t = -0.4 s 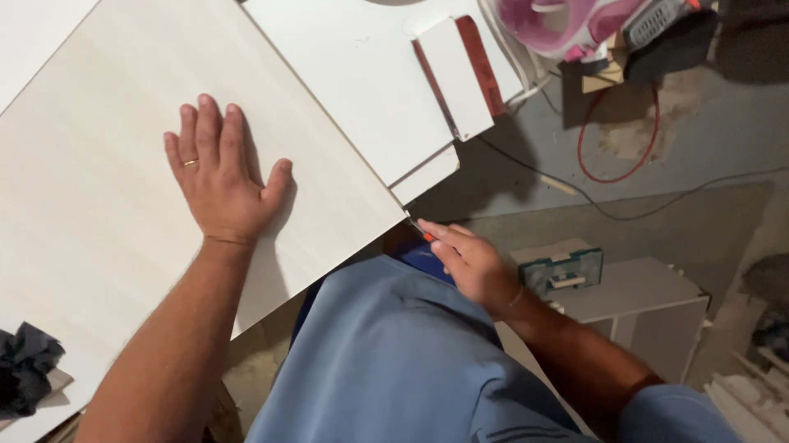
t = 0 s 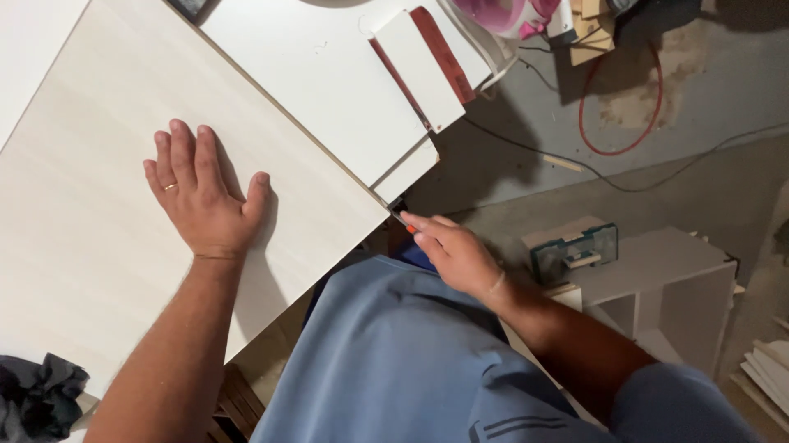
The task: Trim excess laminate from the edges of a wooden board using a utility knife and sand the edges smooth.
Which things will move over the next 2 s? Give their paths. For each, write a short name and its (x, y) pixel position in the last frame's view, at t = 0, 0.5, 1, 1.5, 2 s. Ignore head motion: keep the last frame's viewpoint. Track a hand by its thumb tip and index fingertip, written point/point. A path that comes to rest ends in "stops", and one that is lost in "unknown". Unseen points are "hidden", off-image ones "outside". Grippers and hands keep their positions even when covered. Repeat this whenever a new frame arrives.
orange-handled utility knife: (408, 225) (418, 215) (403, 214) (401, 209) (406, 224)
left hand: (261, 172)/(202, 128) (264, 173)/(205, 129) (270, 180)/(212, 137) stops
right hand: (422, 235)/(405, 214) (398, 221)/(387, 202) (390, 223)/(385, 219) (407, 213)/(395, 227) (394, 207)/(406, 232)

